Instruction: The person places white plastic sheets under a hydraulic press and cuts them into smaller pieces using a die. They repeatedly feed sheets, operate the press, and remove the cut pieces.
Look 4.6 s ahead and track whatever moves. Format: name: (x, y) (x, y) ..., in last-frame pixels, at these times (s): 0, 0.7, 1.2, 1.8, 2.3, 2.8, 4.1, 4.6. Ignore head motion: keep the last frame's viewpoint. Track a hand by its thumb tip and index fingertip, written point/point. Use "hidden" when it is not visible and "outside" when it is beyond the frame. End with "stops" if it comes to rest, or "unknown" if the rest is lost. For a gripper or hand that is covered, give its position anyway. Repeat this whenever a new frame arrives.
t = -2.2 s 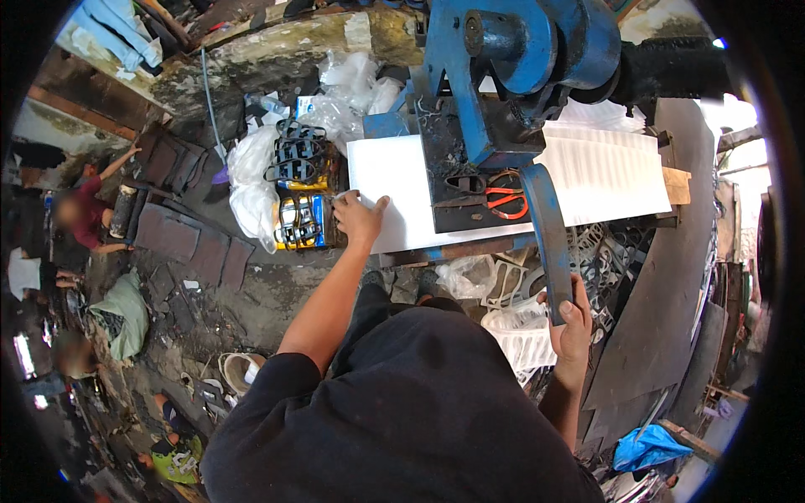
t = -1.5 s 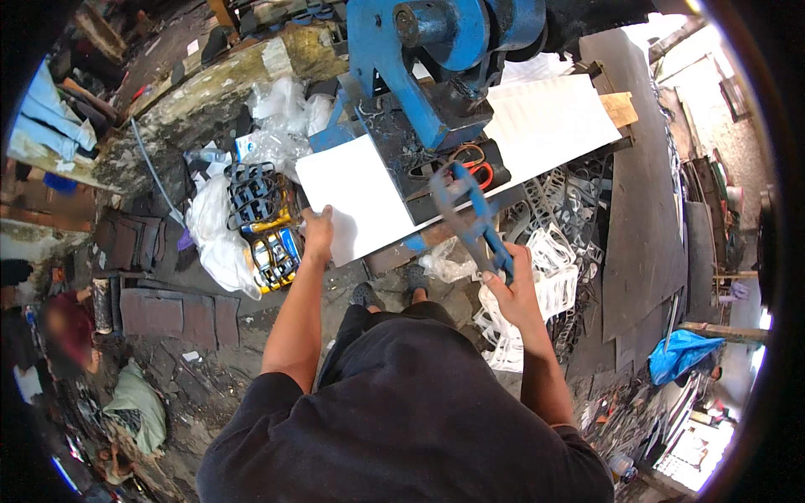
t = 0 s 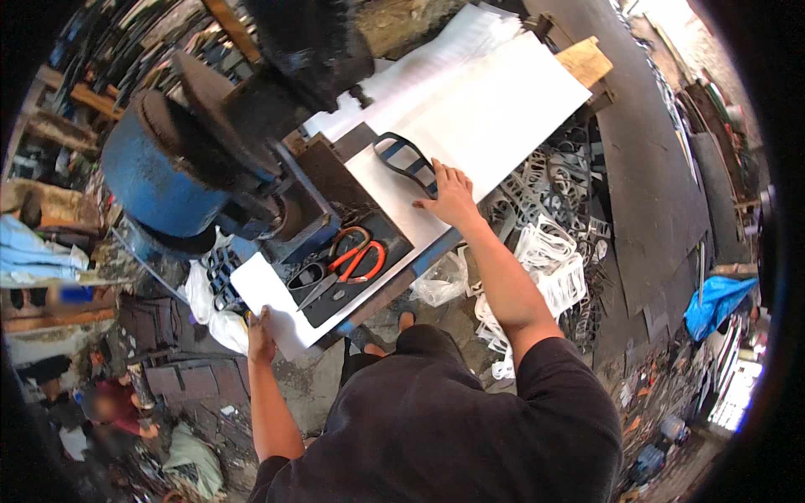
blue sole-shaped cutting die: (407, 163) (404, 263) (342, 289) (341, 270) (341, 270) (341, 270) (331, 273) (311, 305)
long stack of white sheets: (428, 138) (419, 180) (408, 173) (413, 180) (413, 177) (410, 183) stops
left hand: (258, 313)/(262, 308) (273, 307)/(274, 302) (272, 302)/(275, 297) (269, 305)/(271, 302) (267, 306)/(269, 303) (261, 306)/(267, 307) (274, 288)/(282, 285) (282, 281)/(278, 275)
right hand: (421, 192)/(439, 161) (421, 289)/(415, 260) (390, 300)/(361, 261) (495, 173)/(516, 181) (487, 160)/(502, 160) (371, 140)/(388, 138) (369, 280)/(350, 238) (332, 358)/(337, 314)

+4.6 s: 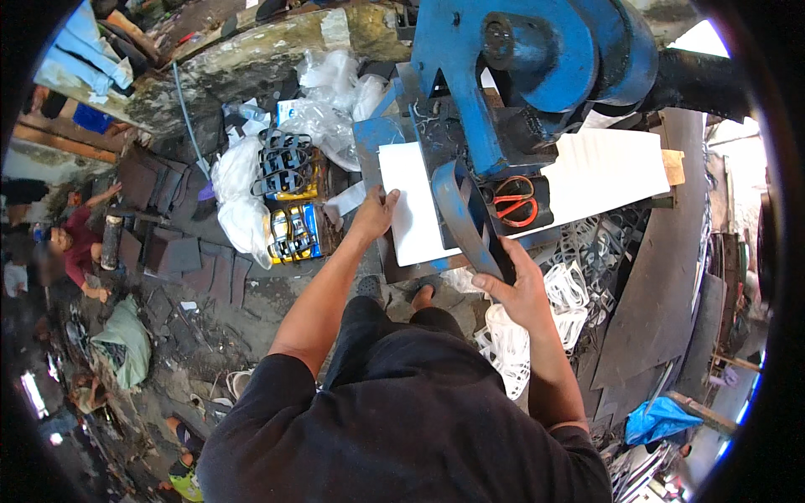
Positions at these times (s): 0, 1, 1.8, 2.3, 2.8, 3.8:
blue sole-shaped cutting die: (470, 223) (433, 284) (411, 201) (410, 201) (422, 208) hidden
left hand: (397, 190)/(383, 184) (403, 144)/(388, 146) (394, 213)/(399, 213) (392, 213)/(396, 216) (410, 200)/(414, 202) (418, 153)/(424, 145)
right hand: (478, 282)/(497, 242) (450, 310)/(471, 294) (402, 247)/(429, 222) (404, 246)/(432, 226) (497, 235)/(489, 234) (444, 259)/(461, 248)

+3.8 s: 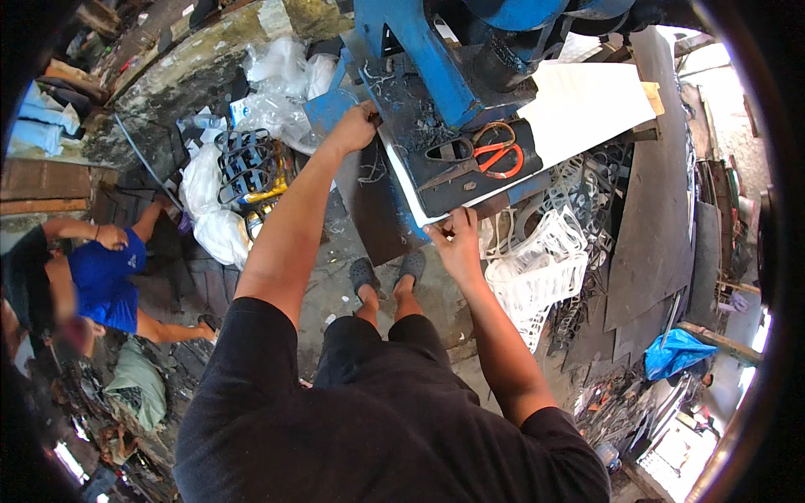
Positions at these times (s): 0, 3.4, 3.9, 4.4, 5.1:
blue sole-shaped cutting die: hidden hidden hidden (361, 199) (393, 203)
long stack of white sheets: (547, 126) (540, 111) (535, 110) (540, 133) (543, 133)
white sole-shaped cutout: hidden hidden hidden (358, 199) (394, 199)
left hand: (381, 121)/(387, 111) (442, 181)/(432, 169) (433, 200)/(423, 184) (361, 175)/(355, 183) (349, 163)/(363, 181)

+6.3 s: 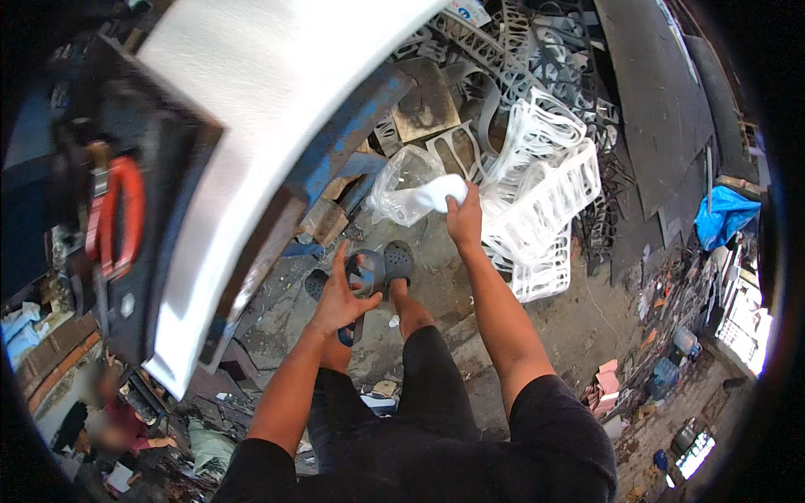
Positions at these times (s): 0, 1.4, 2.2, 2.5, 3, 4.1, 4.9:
blue sole-shaped cutting die: (361, 287) (390, 247) (424, 273) (148, 493) (131, 385) (141, 304) (168, 303)
long stack of white sheets: (270, 107) (270, 107) (270, 107) outside outside (269, 15) outside
white sole-shaped cutout: (434, 195) (393, 192) hidden hidden hidden hidden hidden
clear plastic bag: (405, 186) (393, 192) (383, 209) stops
left hand: (380, 294)/(345, 238) (395, 259)/(380, 227) (310, 381)/(277, 359) (159, 283)/(162, 266) (164, 291)/(162, 267) (165, 307)/(168, 288) (170, 259)/(176, 243)
right hand: (450, 199)/(464, 181) (430, 176)/(434, 167) (446, 288)/(424, 267) outside/(210, 421) (169, 421)/(144, 368) (185, 347)/(166, 314) (363, 53)/(373, 75)

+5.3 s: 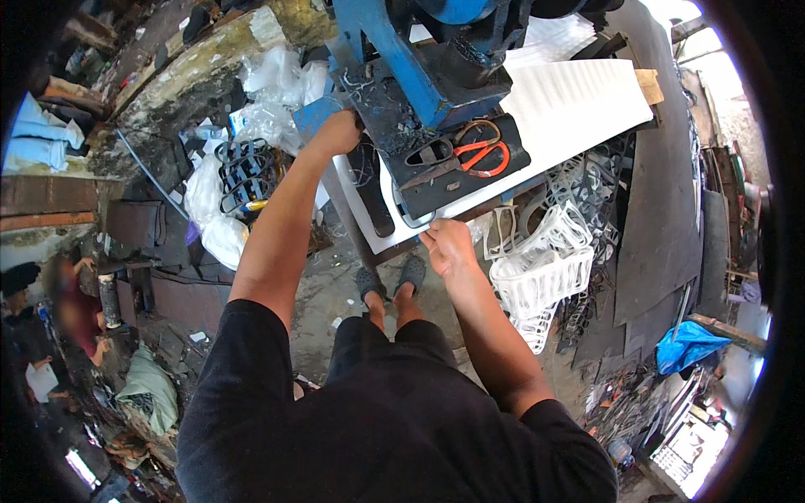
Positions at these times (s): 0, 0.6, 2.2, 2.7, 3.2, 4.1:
long stack of white sheets: (535, 126) (527, 122) (610, 129) (610, 129) (610, 129) (548, 130)
long black press lever: outside outside hidden hidden (619, 159) hidden
left hand: (360, 124)/(360, 121) (367, 137)/(363, 123) (337, 119)/(347, 119) unknown
right hand: (431, 220)/(430, 217) (395, 226)/(425, 210) (482, 193)/(477, 193) unknown

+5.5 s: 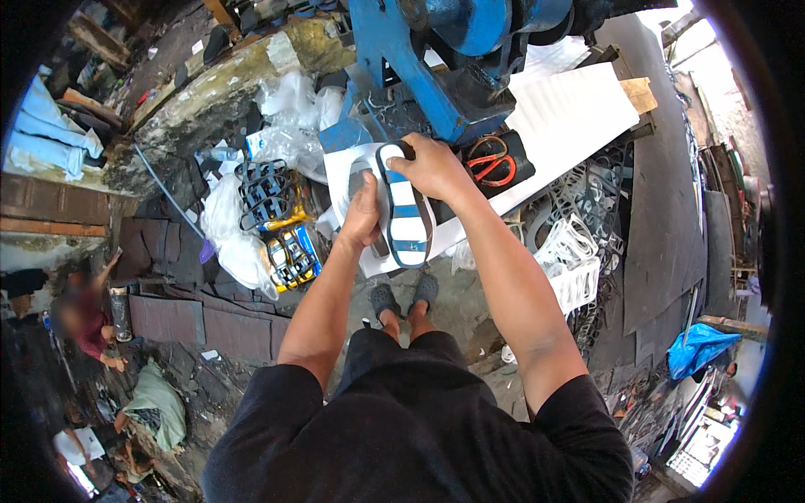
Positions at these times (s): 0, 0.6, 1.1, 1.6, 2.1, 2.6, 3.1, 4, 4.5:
blue sole-shaped cutting die: (405, 205) (458, 221) (470, 281) (459, 282) (450, 277) (515, 264) (560, 230) (381, 192) (383, 191)
white sole-shaped cutout: (405, 201) (460, 223) (486, 267) (509, 248) (475, 242) hidden hidden hidden hidden
left hand: (383, 174)/(399, 183) (442, 229)/(405, 178) (474, 298)/(474, 260) (472, 290)/(456, 270) (459, 284)/(447, 262) (514, 299)/(502, 282) (401, 189)/(404, 191) (373, 209)/(381, 205) (372, 210)/(374, 205)
right hand: (390, 163)/(407, 147) (467, 211)/(480, 187) (486, 276)/(485, 269) (517, 249)/(526, 242) (482, 239)/(493, 234) (526, 269)/(507, 268) (568, 268)/(569, 233) (387, 234)/(390, 208) (387, 234)/(393, 209)

